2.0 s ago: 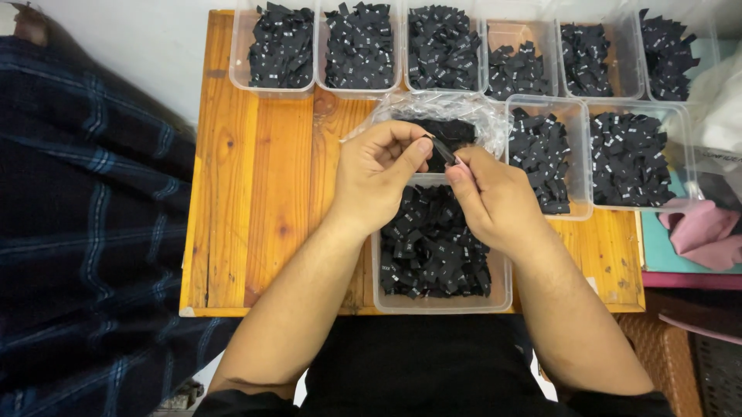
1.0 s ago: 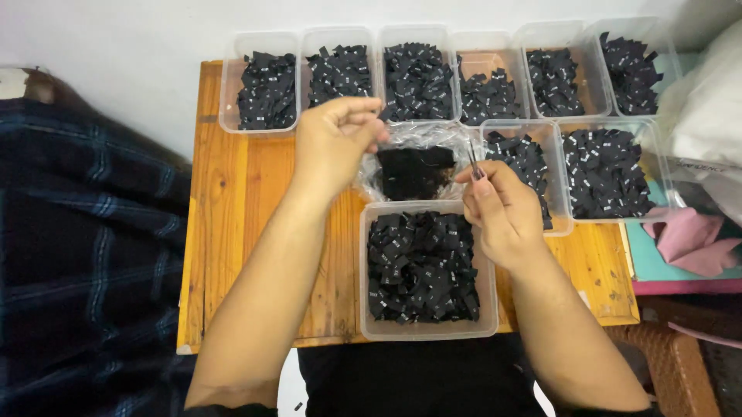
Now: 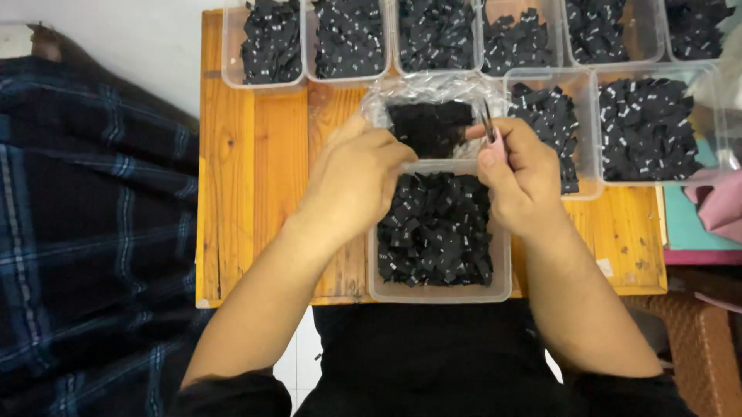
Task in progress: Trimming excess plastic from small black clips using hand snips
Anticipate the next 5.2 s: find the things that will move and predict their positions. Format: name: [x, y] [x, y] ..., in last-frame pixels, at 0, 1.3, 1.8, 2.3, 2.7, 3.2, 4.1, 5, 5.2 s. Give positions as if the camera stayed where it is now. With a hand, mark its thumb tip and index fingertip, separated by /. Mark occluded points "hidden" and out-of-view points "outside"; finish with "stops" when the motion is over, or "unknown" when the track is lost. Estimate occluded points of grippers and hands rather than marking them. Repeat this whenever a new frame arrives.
pink-handled thread snips: [494, 136] [510, 145] [507, 142] [503, 164] [503, 168] [505, 167] [455, 172] [453, 178] [454, 179]
small black label: hidden [454, 177] [458, 172] [451, 159] [451, 166] [458, 169] [431, 154] [437, 164] [437, 164]
left hand: [402, 157]/[417, 155] [452, 180]/[460, 172] [453, 174]/[457, 164] [445, 163]/[447, 145] [442, 164]/[436, 151] [451, 175]/[453, 161] [420, 156]/[424, 147] [433, 169]/[435, 163] [433, 169]/[435, 164]
right hand: [486, 148]/[472, 133] [499, 162]/[483, 142] [497, 158]/[483, 140] [462, 172]/[468, 156] [459, 176]/[464, 163] [464, 171]/[466, 168] [459, 179]/[444, 177] [458, 186]/[446, 187] [456, 186]/[444, 188]

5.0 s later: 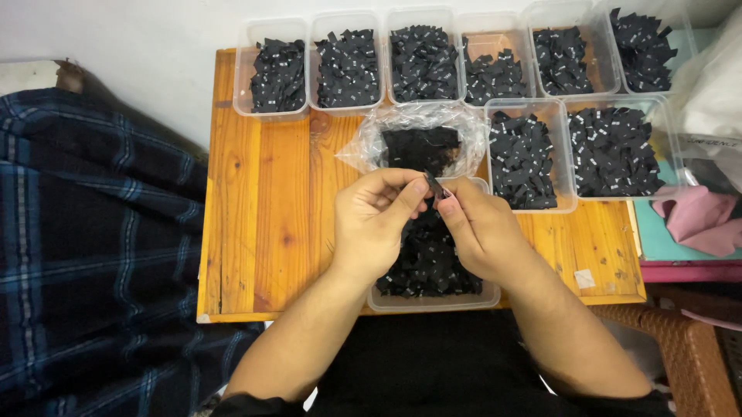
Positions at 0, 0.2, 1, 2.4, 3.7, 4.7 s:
pink-handled thread snips: [441, 191] [441, 192] [435, 191] [479, 197] [480, 196] [437, 194]
small black label: [425, 178] [426, 179] [420, 180] [441, 199] [443, 196] [420, 184]
left hand: [422, 183]/[424, 178] [422, 183]/[424, 179] [419, 184]/[420, 180] [446, 217]/[438, 186] [440, 202]/[442, 190] [416, 189]/[418, 185]

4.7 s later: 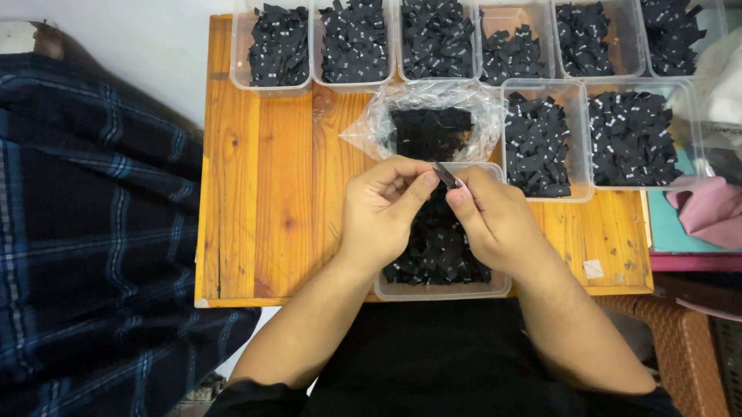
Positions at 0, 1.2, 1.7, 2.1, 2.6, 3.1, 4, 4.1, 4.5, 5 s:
pink-handled thread snips: [452, 181] [470, 170] [477, 167] [480, 167] [470, 174] [470, 173] [475, 182] stops
small black label: [436, 169] [446, 168] [428, 169] [433, 168] [365, 72] hidden hidden hidden hidden hidden
left hand: [432, 174]/[434, 171] [437, 175]/[444, 160] [423, 176]/[434, 147] [417, 167]/[432, 140] [361, 79]/[354, 65] [372, 96]/[372, 78] [424, 195]/[419, 193] [434, 189]/[431, 187] [431, 188]/[430, 176] [433, 189]/[439, 176]
right hand: [453, 188]/[450, 192] [480, 178]/[463, 198] [482, 173]/[462, 191] [485, 174]/[464, 189] [474, 184]/[457, 188] [472, 186]/[460, 188] [461, 189]/[456, 186] [453, 193]/[454, 185] stops

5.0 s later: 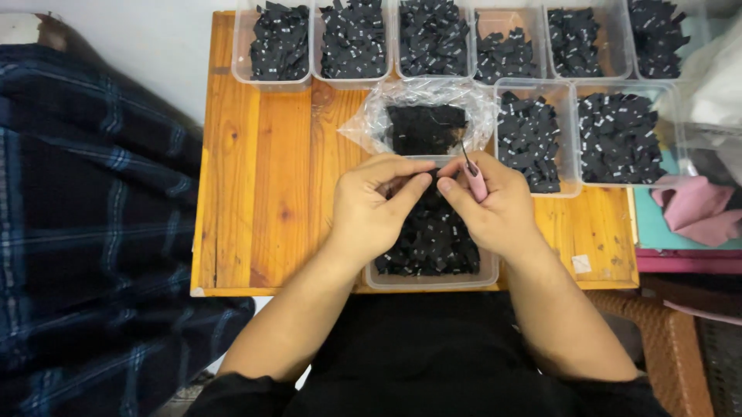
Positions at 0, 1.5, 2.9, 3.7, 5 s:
left hand: [428, 177]/[434, 164] [432, 181]/[434, 167] [429, 178]/[429, 169] [391, 245]/[398, 227] [423, 187]/[426, 180]

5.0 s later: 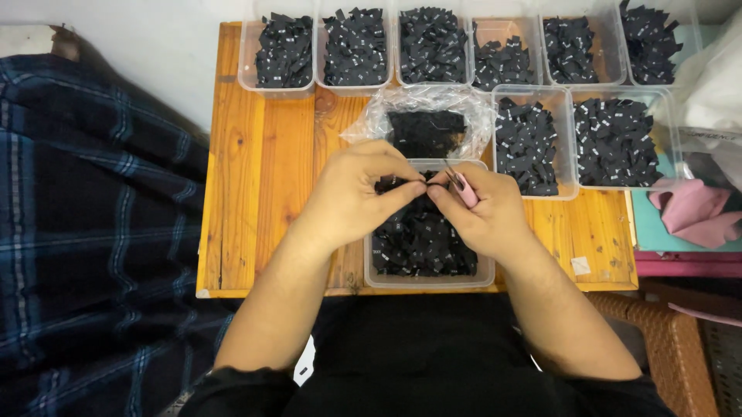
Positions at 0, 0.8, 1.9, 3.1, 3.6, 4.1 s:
pink-handled thread snips: [461, 186] [473, 178] [439, 176] [444, 175] [453, 169] [454, 168]
small black label: [427, 183] [437, 171] [422, 167] [426, 169] [420, 154] [380, 113]
left hand: [421, 189]/[425, 182] [432, 175]/[429, 163] [422, 173]/[421, 163] [421, 173]/[420, 162] [415, 163]/[421, 139] [376, 117]/[369, 106]
right hand: [432, 188]/[435, 182] [442, 179]/[442, 172] [442, 180]/[435, 191] [447, 179]/[436, 193] [459, 173]/[442, 189] [458, 173]/[443, 191]

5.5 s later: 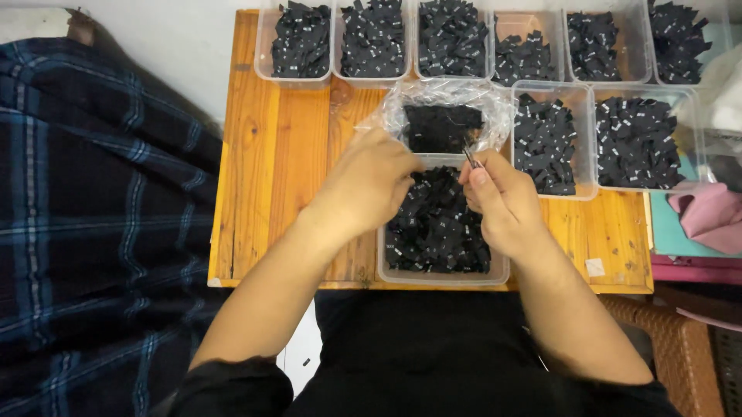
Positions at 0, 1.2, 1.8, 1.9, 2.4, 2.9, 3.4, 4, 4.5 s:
pink-handled thread snips: [473, 162] [473, 164] [468, 164] [466, 167] [465, 170] [454, 167] [462, 164] [474, 173] [482, 172]
small black label: hidden [425, 184] [440, 179] [442, 177] [442, 165] [436, 158] [432, 162] [444, 172] [449, 175]
left hand: [410, 181]/[417, 172] [423, 191]/[423, 189] [437, 188]/[442, 169] [441, 184]/[441, 168] [436, 169]/[436, 156] [430, 160]/[435, 152] [427, 164]/[432, 156] [438, 173]/[435, 163] [447, 177]/[443, 167]
right hand: [478, 169]/[459, 185] [478, 170]/[458, 186] [471, 171]/[453, 183] [471, 171]/[452, 184] [465, 172]/[447, 177] [461, 172]/[454, 186] [464, 172]/[453, 178] [451, 185]/[452, 175] [456, 176]/[456, 174]

